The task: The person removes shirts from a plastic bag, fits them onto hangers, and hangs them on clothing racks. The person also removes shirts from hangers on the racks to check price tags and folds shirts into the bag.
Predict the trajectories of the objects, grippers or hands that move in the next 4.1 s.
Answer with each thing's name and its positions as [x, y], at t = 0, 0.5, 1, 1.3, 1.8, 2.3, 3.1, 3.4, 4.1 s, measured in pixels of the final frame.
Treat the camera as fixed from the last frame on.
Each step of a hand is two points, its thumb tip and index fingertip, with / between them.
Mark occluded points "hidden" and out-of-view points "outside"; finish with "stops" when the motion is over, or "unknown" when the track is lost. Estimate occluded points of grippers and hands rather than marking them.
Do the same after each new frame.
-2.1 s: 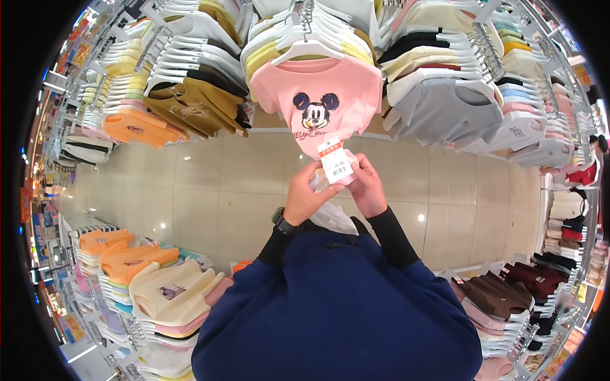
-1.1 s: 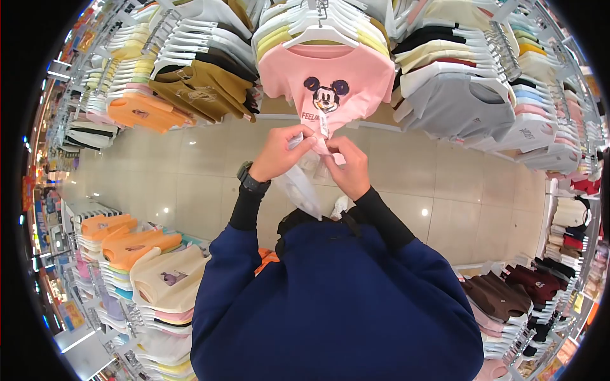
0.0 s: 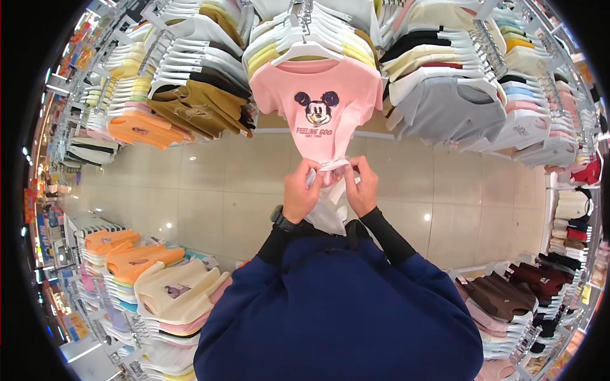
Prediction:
pink Mickey Mouse T-shirt: [317, 109] [312, 122] [309, 128] [316, 128] [328, 139] [341, 151] [320, 133] [317, 131] [310, 112]
translucent plastic bag: [327, 210] [268, 207] [272, 207] [283, 211] [308, 219] [302, 229] [261, 213] [260, 204] [266, 206]
left hand: [323, 172]/[319, 171] [304, 161]/[303, 155] [295, 144]/[304, 150] [306, 168]/[311, 159] [309, 180]/[306, 174] [314, 187]/[310, 180] [240, 161]/[243, 160] [241, 165]/[238, 165] [268, 172]/[266, 167]
right hand: [347, 165]/[349, 165] [339, 172]/[333, 160] [345, 147]/[329, 144] [354, 154]/[337, 150] [383, 195]/[364, 180] [439, 172]/[416, 150] [447, 155]/[435, 138] [422, 162]/[418, 152] [374, 133]/[374, 123]

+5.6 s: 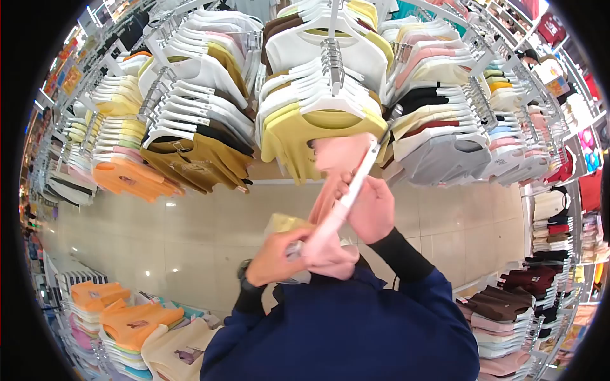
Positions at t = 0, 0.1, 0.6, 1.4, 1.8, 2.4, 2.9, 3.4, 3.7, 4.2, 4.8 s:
pink Mickey Mouse T-shirt: [335, 195] [320, 220] [313, 177] [290, 182] [305, 211] [288, 226] [314, 206] [398, 215] [425, 212] [413, 236] [259, 275]
white plastic hanger: [351, 190] [346, 155] [335, 125] [324, 127] [303, 121] [329, 119] stops
translucent plastic bag: [284, 229] [285, 271] [265, 213] [270, 225] [269, 243] [271, 262] [297, 263] [323, 227] [349, 211] [313, 267] [271, 326]
light yellow T-shirt: [283, 224] hidden hidden hidden [252, 232] hidden hidden hidden hidden hidden hidden
left hand: [314, 253]/[315, 234] [294, 235]/[292, 218] [275, 162]/[274, 161] [255, 187]/[254, 187] [291, 206]/[288, 206] [273, 212]/[276, 210] [307, 231]/[298, 210] [347, 198]/[349, 189] [378, 180]/[377, 175] [344, 244]/[340, 228] [245, 283]/[246, 281]
right hand: [365, 173]/[349, 170] [348, 161]/[332, 152] [318, 129]/[312, 127] [297, 133]/[289, 137] [283, 122]/[272, 123] [310, 204]/[309, 197] [324, 187]/[312, 190] [448, 197]/[431, 189] [497, 204]/[486, 202] [484, 188]/[475, 196] [253, 284]/[258, 281]

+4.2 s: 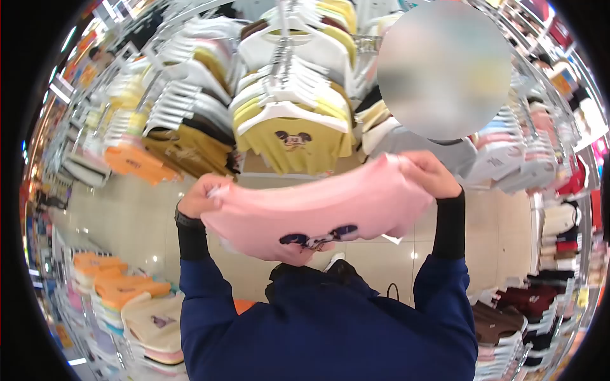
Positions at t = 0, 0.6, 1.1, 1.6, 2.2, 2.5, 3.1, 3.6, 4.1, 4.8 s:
pink Mickey Mouse T-shirt: [315, 214] [184, 240] [135, 240] [123, 235] [105, 197] [91, 200] [85, 198] [76, 194] [81, 195] [76, 193]
translucent plastic bag: [223, 231] [192, 278] [160, 279] [118, 261] [115, 232] [100, 235] [91, 234] [87, 212] [78, 214] [75, 227]
left hand: [220, 203]/[231, 193] [176, 236]/[180, 236] [143, 249]/[137, 242] [113, 235]/[114, 229] [105, 219]/[107, 217] [95, 216]/[96, 217] [86, 215]/[85, 214] [83, 204]/[85, 202] [75, 197]/[80, 194] [72, 210]/[77, 210]
right hand: [399, 164]/[392, 174] [182, 237]/[187, 237] [139, 252]/[139, 249] [126, 226]/[121, 220] [92, 194]/[93, 196] [82, 194]/[85, 196] [75, 184]/[78, 186] [65, 182]/[67, 189] [76, 182]/[78, 191] [75, 190]/[77, 189]

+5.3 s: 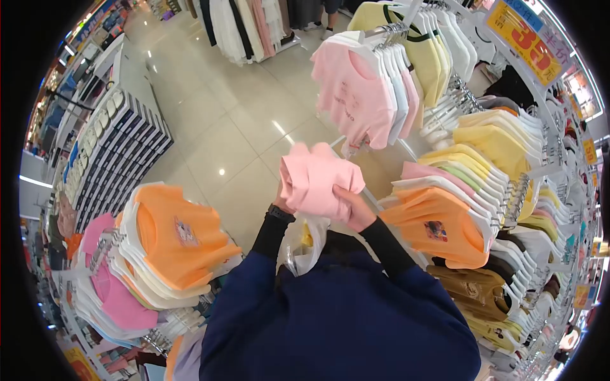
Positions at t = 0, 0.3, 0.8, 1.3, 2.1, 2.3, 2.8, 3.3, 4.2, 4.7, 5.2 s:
pink Mickey Mouse T-shirt: [319, 181] [356, 168] [388, 143] [357, 155] [278, 146] [258, 122] [280, 47] [337, 4] [415, 1] [446, 17] [475, 42]
translucent plastic bag: [303, 246] [314, 209] [348, 118] [335, 107] [267, 71] [269, 50] [304, 24] [335, 12] [427, 9] [455, 14] [487, 44]
left hand: [291, 170]/[303, 163] [338, 155]/[347, 156] [385, 112]/[392, 121] [365, 132]/[375, 143] [298, 77]/[306, 91] [293, 56]/[292, 66] [322, 15]/[321, 19] [360, 2]/[359, 5] [430, 3]/[428, 4] [469, 16]/[467, 17] [497, 48]/[496, 49]
right hand: [334, 186]/[325, 176] [370, 182]/[378, 165] [389, 164]/[398, 163] [350, 170]/[369, 181] [258, 144]/[277, 152] [251, 123]/[267, 129] [282, 49]/[290, 54] [337, 6]/[338, 8] outside/[417, 4] [445, 15]/[447, 21] [474, 39]/[476, 45]

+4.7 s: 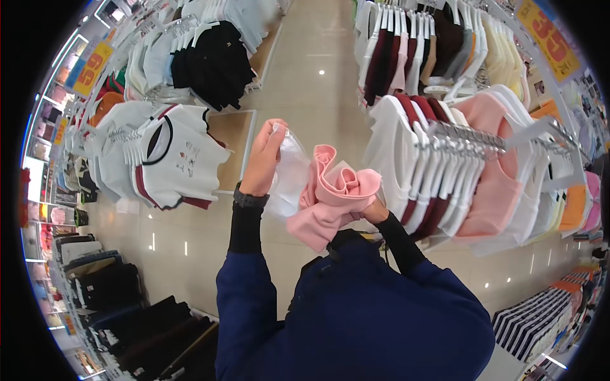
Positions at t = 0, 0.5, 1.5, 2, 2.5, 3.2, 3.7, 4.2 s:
pink Mickey Mouse T-shirt: [332, 195] [328, 99] [268, 43] [283, 8] [284, 10] outside hidden hidden
translucent plastic bag: [288, 181] [286, 74] [282, 22] outside [292, 1] outside outside outside
left hand: [281, 126]/[289, 131] [265, 53]/[271, 56] [275, 6]/[277, 9] outside outside outside outside outside
right hand: [338, 200]/[332, 187] [340, 100]/[334, 95] [267, 44]/[269, 37] [284, 9]/[286, 7] [284, 5]/[285, 5] outside outside outside

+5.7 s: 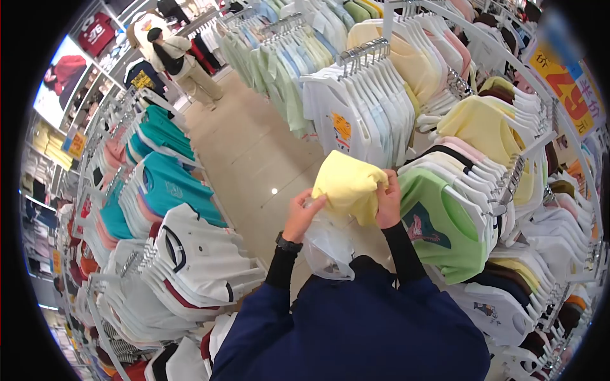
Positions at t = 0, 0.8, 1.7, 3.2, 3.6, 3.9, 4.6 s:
translucent plastic bag: [329, 246] [287, 177] [270, 175] [279, 175] [286, 182] [279, 181] [285, 164]
light yellow T-shirt: [350, 186] [327, 153] [297, 146] [335, 134] [324, 157] [311, 161] [319, 157]
left hand: [319, 194]/[324, 192] [278, 103]/[283, 108] [301, 131]/[306, 139] [311, 145]/[317, 144] [316, 156]/[324, 159] [311, 147]/[314, 156] [321, 136]/[324, 127]
right hand: [374, 181]/[377, 175] [371, 139]/[366, 144] [313, 135]/[310, 134] [356, 128]/[351, 120] [322, 170]/[328, 163] [325, 171]/[328, 165] [320, 144]/[323, 147]

